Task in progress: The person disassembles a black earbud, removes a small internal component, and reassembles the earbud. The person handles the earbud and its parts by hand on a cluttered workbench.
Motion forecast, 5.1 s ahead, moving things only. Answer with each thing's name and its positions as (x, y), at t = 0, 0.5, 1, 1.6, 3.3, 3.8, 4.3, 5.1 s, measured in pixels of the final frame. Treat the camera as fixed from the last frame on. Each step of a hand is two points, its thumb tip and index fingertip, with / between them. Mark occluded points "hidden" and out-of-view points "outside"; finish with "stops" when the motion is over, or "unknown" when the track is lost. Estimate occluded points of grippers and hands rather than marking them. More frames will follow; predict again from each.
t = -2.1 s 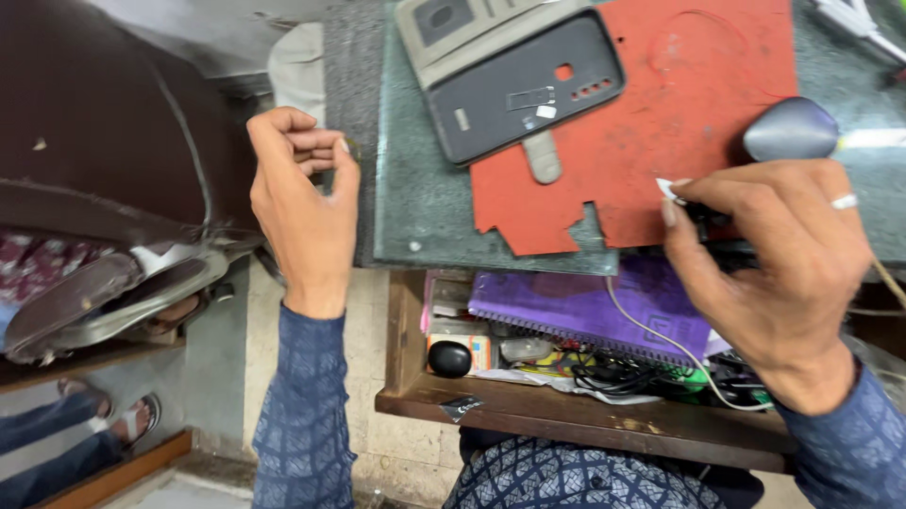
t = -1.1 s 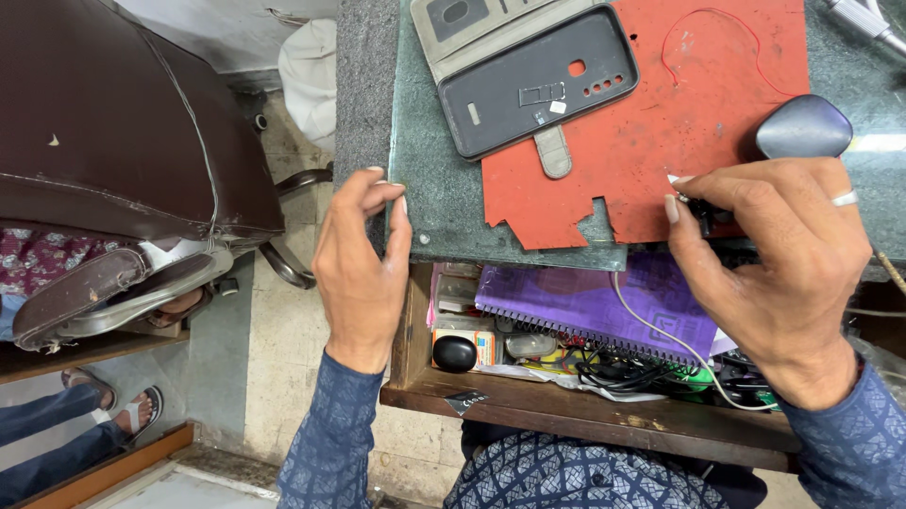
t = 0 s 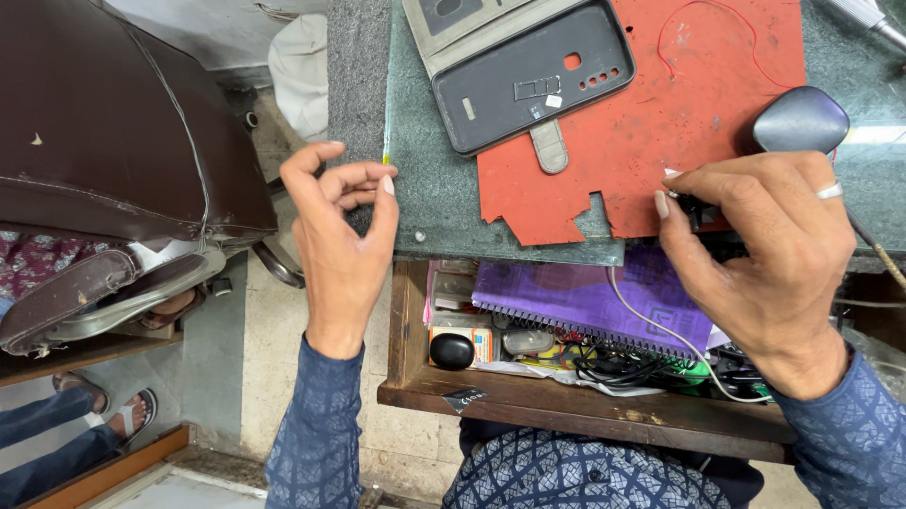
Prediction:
black earbud: (697, 208) (707, 205) (727, 217) (711, 226) hidden hidden hidden (644, 177)
steel scalpel blade: (672, 175) (678, 179) (684, 184) (687, 184) (696, 197) stops
left hand: (385, 186)/(341, 150) (386, 191)/(367, 160) (660, 211)/(669, 181) (664, 225)/(675, 203) unknown
right hand: (670, 196)/(687, 198) (673, 193)/(692, 180) (675, 226)/(727, 186) (670, 236)/(725, 195) outside outside outside (716, 216)/(732, 191)

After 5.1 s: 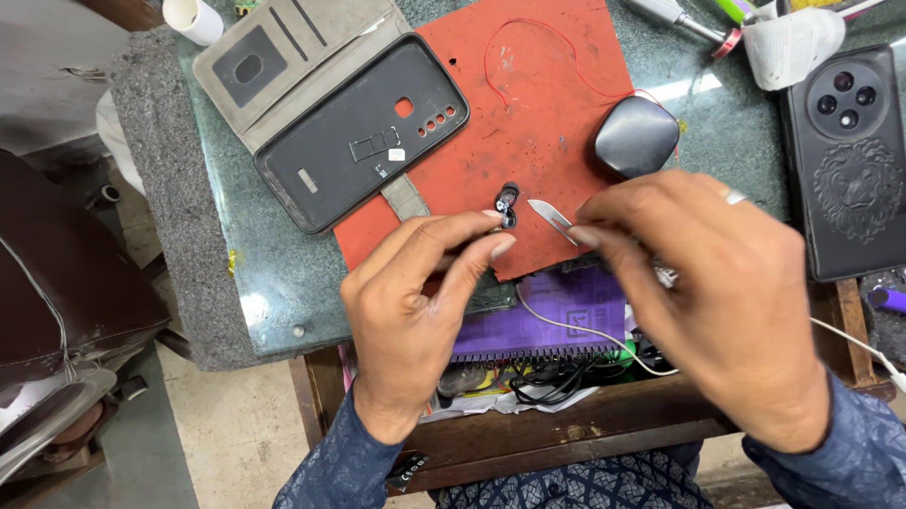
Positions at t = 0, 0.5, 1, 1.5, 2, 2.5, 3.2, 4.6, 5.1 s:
black earbud: (507, 206) (507, 215) (511, 231) (517, 261) (527, 273) (541, 240) (520, 224) (525, 231) (524, 234)
steel scalpel blade: (555, 221) (547, 208) (530, 223) (534, 245) (534, 257) (564, 240) (537, 241) (537, 259) (536, 263)
small silver button battery: hidden hidden (495, 236) (497, 255) (508, 246) (516, 244) (513, 246) (517, 261) (519, 264)
left hand: (500, 241)/(491, 220) (491, 236)/(487, 218) (486, 249)/(483, 223) (485, 269)/(489, 241) (494, 260)/(504, 233) (502, 257)/(497, 231) (503, 261)/(494, 246) (505, 275)/(497, 255) (506, 278)/(497, 259)
right hand: (583, 233)/(590, 207) (565, 240)/(571, 214) (553, 237)/(551, 216) (557, 249)/(554, 232) (559, 256)/(561, 235) (587, 240)/(592, 218) (559, 250)/(561, 230) (570, 262)/(565, 248) (571, 260)/(560, 249)

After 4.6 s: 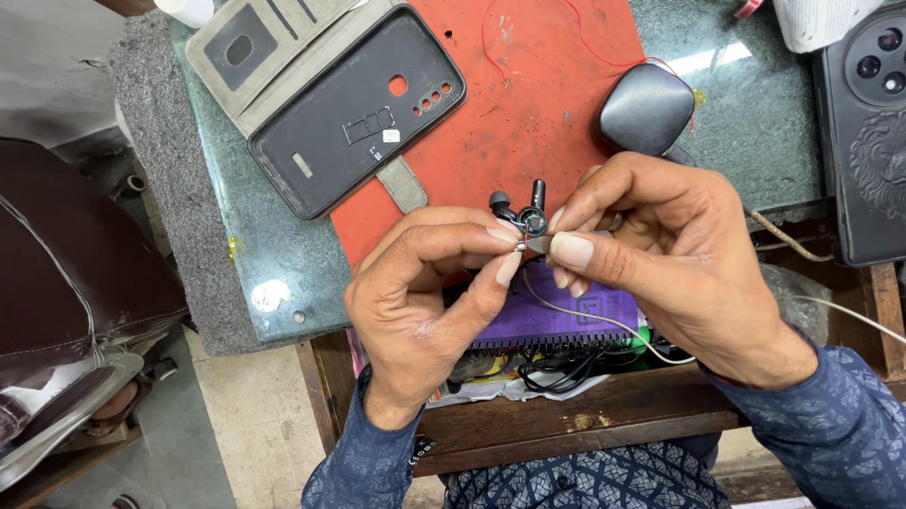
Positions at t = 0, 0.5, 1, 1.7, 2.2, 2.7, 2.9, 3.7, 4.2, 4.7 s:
left hand: (508, 261)/(498, 240) (508, 265)/(499, 244) (504, 264)/(498, 236) (506, 258)/(496, 230) (507, 255)/(501, 239) (506, 255)/(500, 230) (507, 253)/(499, 232) (514, 257)/(476, 262) (515, 256)/(457, 279) (513, 256)/(462, 290)
right hand: (576, 248)/(571, 233) (577, 245)/(566, 234) (567, 247)/(563, 233) (565, 246)/(565, 225) (572, 242)/(569, 224) (562, 245)/(562, 224) (560, 247)/(564, 226) (556, 249)/(555, 235) (554, 248)/(555, 241) (555, 243)/(549, 234)

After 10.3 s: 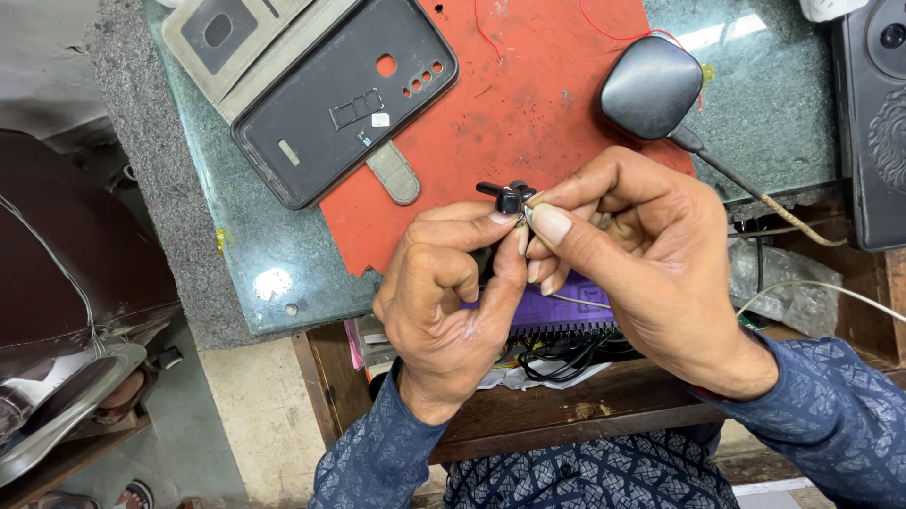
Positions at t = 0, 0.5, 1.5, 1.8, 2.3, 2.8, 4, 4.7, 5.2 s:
black earbud: (508, 198) (510, 200) (511, 194) (514, 213) (523, 227) (536, 227) (535, 223) (533, 226) (540, 230)
steel scalpel blade: (528, 213) (527, 213) (572, 181) (539, 194) (538, 200) (545, 181) (549, 202) (550, 208) (562, 221)
small silver button battery: (521, 222) (522, 224) (501, 223) (495, 223) (496, 225) (519, 244) (510, 233) (510, 232) (519, 234)
left hand: (521, 234)/(472, 279) (519, 235)/(469, 288) (495, 231)/(502, 219) (485, 239)/(486, 215) (483, 233)/(483, 214) (501, 253)/(497, 216) (508, 246)/(499, 222) (508, 245)/(501, 216) (512, 249)/(500, 210)
right hand: (555, 220)/(549, 213) (550, 218)/(544, 211) (559, 221)/(554, 167) (524, 251)/(522, 181) (550, 238)/(539, 198) (574, 214)/(558, 187) (550, 251)/(544, 184) (537, 231)/(545, 186) (544, 229)/(557, 198)

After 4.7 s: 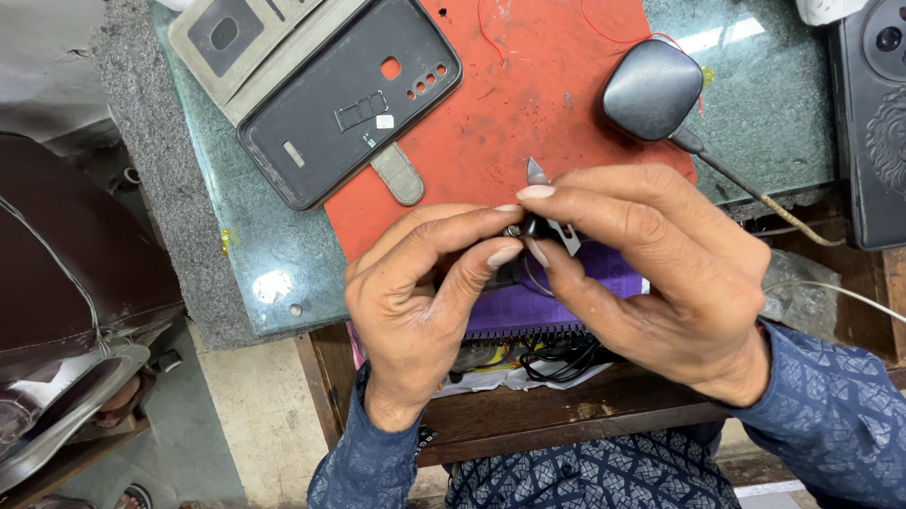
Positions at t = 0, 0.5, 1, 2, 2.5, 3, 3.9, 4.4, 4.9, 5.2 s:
black earbud: (535, 226) (542, 229) (545, 230) (536, 261) (566, 202) (563, 195) (599, 155) (591, 155) (571, 160) (572, 172)
steel scalpel blade: (552, 208) (563, 221) (568, 222) (551, 238) (590, 185) (571, 158) (627, 122) (629, 119) (607, 124) (611, 128)
small silver button battery: (512, 232) (521, 234) (523, 239) (516, 256) (491, 244) (491, 187) (499, 62) (496, 51) stops
left hand: (510, 245)/(503, 216) (514, 249)/(503, 211) (520, 255)/(495, 222) (511, 272)/(496, 247) (480, 256)/(482, 223) (483, 200)/(474, 175) (494, 77)/(498, 48) (530, 169)/(529, 149) unknown
right hand: (539, 231)/(547, 185) (546, 229)/(559, 198) (546, 234)/(567, 198) (528, 267)/(545, 232) (571, 202)/(593, 164) (583, 187)/(586, 150) (623, 148)/(629, 102) (612, 141)/(624, 94) (594, 144)/(593, 106) (595, 158)/(604, 113)

